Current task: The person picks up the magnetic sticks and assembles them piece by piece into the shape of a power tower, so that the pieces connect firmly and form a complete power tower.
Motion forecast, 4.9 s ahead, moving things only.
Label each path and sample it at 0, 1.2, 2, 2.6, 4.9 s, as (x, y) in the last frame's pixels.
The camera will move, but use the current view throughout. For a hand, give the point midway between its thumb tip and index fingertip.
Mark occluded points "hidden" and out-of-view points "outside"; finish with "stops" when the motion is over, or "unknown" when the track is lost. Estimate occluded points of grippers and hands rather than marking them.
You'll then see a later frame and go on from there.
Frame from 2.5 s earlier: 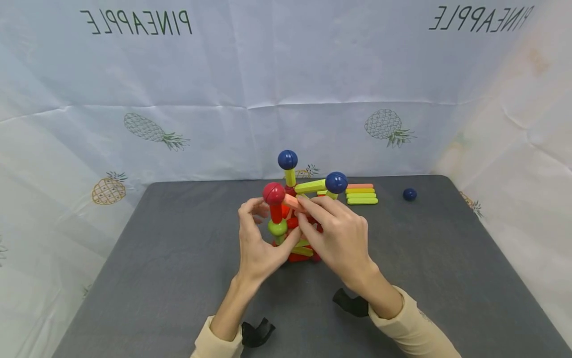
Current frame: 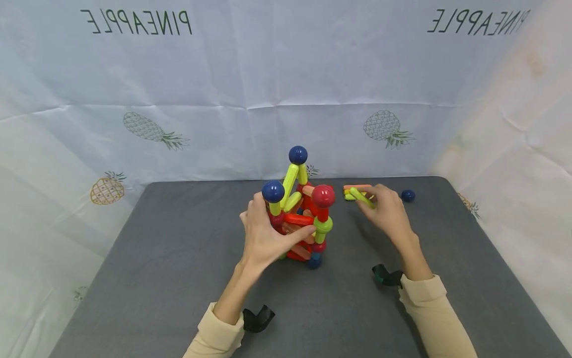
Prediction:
lime green magnetic stick: (361, 197) (301, 215) (304, 210) (307, 210) (311, 208)
left hand: (294, 211) (298, 213) (290, 211) (285, 200) (289, 214)
right hand: (361, 198) (303, 219) (303, 212) (303, 212) unknown

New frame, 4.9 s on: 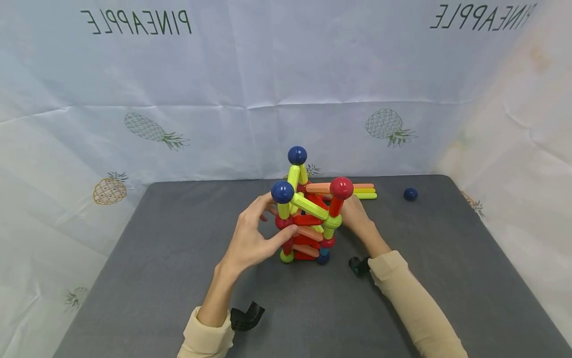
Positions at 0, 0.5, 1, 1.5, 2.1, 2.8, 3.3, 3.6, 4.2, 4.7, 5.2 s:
magnetic stick-and-ball tower: (307, 218) (307, 218) (307, 218) (307, 219) (308, 219) (308, 218) (304, 216) (287, 216) (285, 213) (286, 212) (289, 219)
orange magnetic stick: (318, 188) (318, 188) (318, 188) (318, 189) hidden hidden hidden hidden hidden hidden (296, 208)
lime green magnetic stick: (310, 207) (310, 207) (310, 207) (310, 208) (309, 208) (309, 207) (306, 206) (284, 205) (277, 202) (277, 200) hidden
red magnetic stick: hidden hidden hidden (348, 155) (315, 188) (312, 192) (307, 189) (283, 187) (277, 183) (276, 182) (270, 181)
lime green magnetic stick: hidden hidden hidden hidden hidden hidden hidden (330, 195) (328, 195) (328, 200) (336, 180)
left hand: (290, 214) (285, 208) (281, 201) (280, 196) (279, 196) (283, 196) (294, 215) (268, 203) (279, 207) (283, 205) (278, 209)

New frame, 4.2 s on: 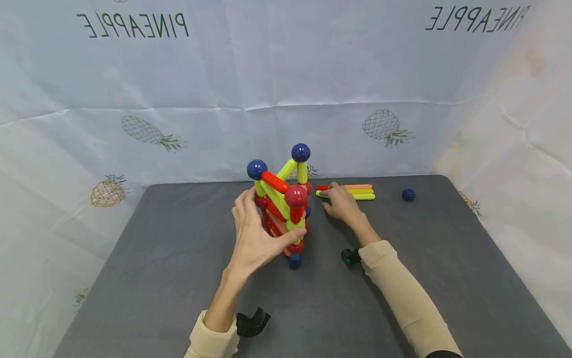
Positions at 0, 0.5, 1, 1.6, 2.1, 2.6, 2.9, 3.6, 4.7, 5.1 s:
magnetic stick-and-ball tower: (283, 211) (285, 210) (288, 217) (287, 218) (287, 218) (287, 219) (286, 220) (277, 227) (277, 219) (286, 218)
orange magnetic stick: hidden hidden (294, 206) (288, 208) (288, 208) (287, 209) (283, 209) (269, 223) (257, 202) hidden
red magnetic stick: (275, 182) (274, 181) (268, 180) (268, 179) (268, 178) (267, 178) (266, 178) (266, 184) (273, 171) (287, 173)
lime green magnetic stick: (325, 194) (326, 199) (333, 178) (303, 182) (299, 186) (290, 193) (282, 196) (267, 207) (259, 189) (265, 183)
red magnetic stick: (325, 188) (325, 188) (325, 188) (325, 188) (325, 188) (325, 188) (325, 188) (325, 188) (319, 202) (322, 142)
left hand: (278, 206) (281, 203) (276, 207) (272, 215) (273, 211) (273, 215) (271, 214) (264, 216) (270, 212) (273, 211)
right hand: (322, 200) (322, 201) (327, 177) (301, 186) (295, 192) (285, 202) (274, 205) (321, 178) (317, 201) (318, 150)

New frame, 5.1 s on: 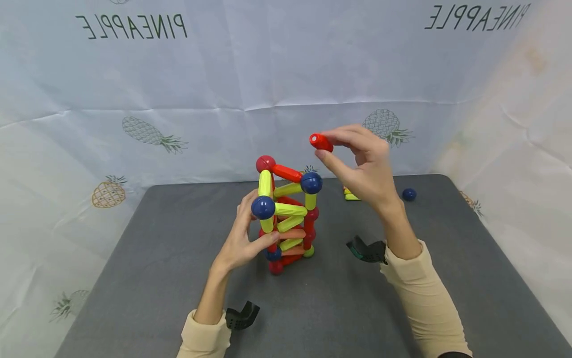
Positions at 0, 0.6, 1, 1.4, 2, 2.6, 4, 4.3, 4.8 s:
lime green magnetic stick: hidden hidden hidden hidden hidden (277, 196) hidden hidden (292, 217)
red magnetic stick: (287, 173) (290, 175) (291, 174) (295, 178) (300, 180) (303, 185) (293, 178) (292, 177) (291, 200)
lime green magnetic stick: (265, 184) (270, 185) (270, 184) (269, 186) (273, 186) (276, 186) (275, 165) (275, 164) (291, 178)
red magnetic stick: (322, 142) (276, 209) (277, 204) (287, 203) (288, 205) (291, 212) (263, 189) (263, 189) (272, 196)
lime green magnetic stick: (354, 197) (354, 197) (354, 197) (354, 197) (356, 202) (343, 164) (275, 165) (275, 165) (262, 177)
yellow magnetic stick: (351, 192) (351, 192) (351, 192) (351, 192) (351, 192) (351, 192) (351, 192) (354, 196) (355, 203)
left hand: (273, 211) (276, 215) (277, 215) (276, 217) (276, 220) (278, 224) (258, 198) (275, 207) (277, 220)
right hand: (318, 150) (289, 209) (288, 209) (340, 159) (353, 202) (340, 148) (357, 196) stops

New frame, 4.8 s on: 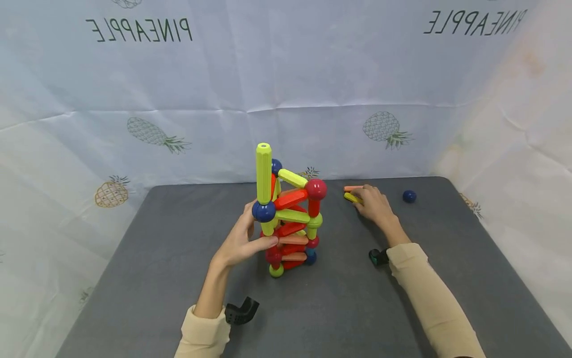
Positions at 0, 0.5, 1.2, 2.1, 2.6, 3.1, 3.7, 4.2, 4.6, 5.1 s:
magnetic stick-and-ball tower: (288, 223) (291, 225) (291, 225) (285, 233) (283, 233) (283, 233) (286, 236) (288, 238) (291, 238) (308, 226)
lime green magnetic stick: (292, 216) (293, 221) (293, 222) (274, 235) (272, 234) (273, 233) (279, 239) (283, 240) (288, 244) (309, 229)
red magnetic stick: (291, 199) (293, 204) (293, 205) (272, 219) (270, 217) (271, 217) (278, 223) (281, 226) (286, 228) (311, 212)
lime green magnetic stick: (292, 178) (302, 184) (299, 183) (302, 208) (301, 207) (301, 207) (306, 208) (309, 208) (312, 207) (321, 192)
red magnetic stick: (273, 187) (277, 187) (277, 188) (279, 195) (278, 193) (278, 193) (275, 200) (277, 202) (279, 203) (298, 192)
lime green magnetic stick: (264, 174) (265, 175) (266, 175) (256, 174) (255, 172) (256, 172) (259, 179) (261, 182) (263, 185) (286, 176)
yellow magnetic stick: (354, 199) (341, 147) (301, 166) (284, 198) (281, 195) (281, 195) (289, 200) (297, 201) (302, 202) (329, 183)
orange magnetic stick: (356, 188) (356, 188) hidden (355, 190) (310, 144) (289, 158) (291, 168) (293, 168) (294, 169) (306, 157)
dark blue magnetic ball: (409, 197) (409, 197) (409, 197) (409, 197) (409, 197) (409, 197) (409, 197) (408, 196) (402, 177) (356, 117)
left hand: (278, 219) (280, 223) (282, 222) (274, 224) (273, 226) (271, 228) (283, 241) (287, 240) (290, 240) (308, 231)
right hand: (354, 199) (342, 153) (304, 170) (354, 189) (311, 149) (288, 163) (369, 142) (408, 194) (402, 174) (351, 120)

